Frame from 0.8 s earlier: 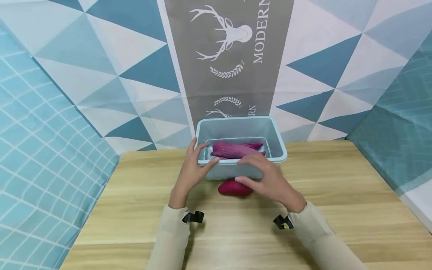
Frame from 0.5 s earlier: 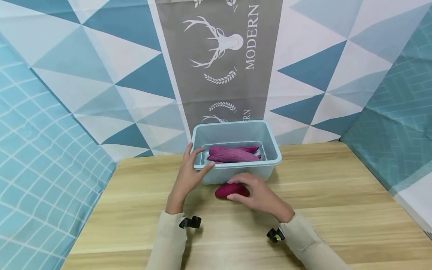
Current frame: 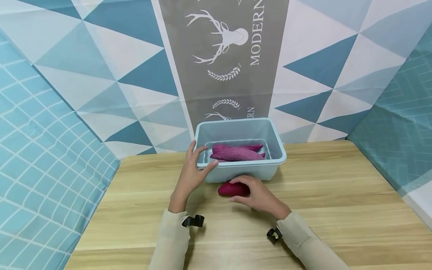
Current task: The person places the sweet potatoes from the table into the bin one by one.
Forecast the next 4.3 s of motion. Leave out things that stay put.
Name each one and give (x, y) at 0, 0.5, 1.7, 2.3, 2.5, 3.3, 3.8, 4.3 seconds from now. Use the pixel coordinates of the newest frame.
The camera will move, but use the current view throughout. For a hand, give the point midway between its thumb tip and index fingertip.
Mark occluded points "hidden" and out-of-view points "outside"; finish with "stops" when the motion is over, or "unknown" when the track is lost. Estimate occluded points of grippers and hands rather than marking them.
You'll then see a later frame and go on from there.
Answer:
smooth dark red sweet potato: (234, 190) (233, 192) (229, 188) (231, 182) (231, 179) (240, 155) (251, 141) (256, 147)
right hand: (227, 194) (228, 196) (225, 191) (227, 185) (227, 183) (236, 158) (247, 142) (252, 135)

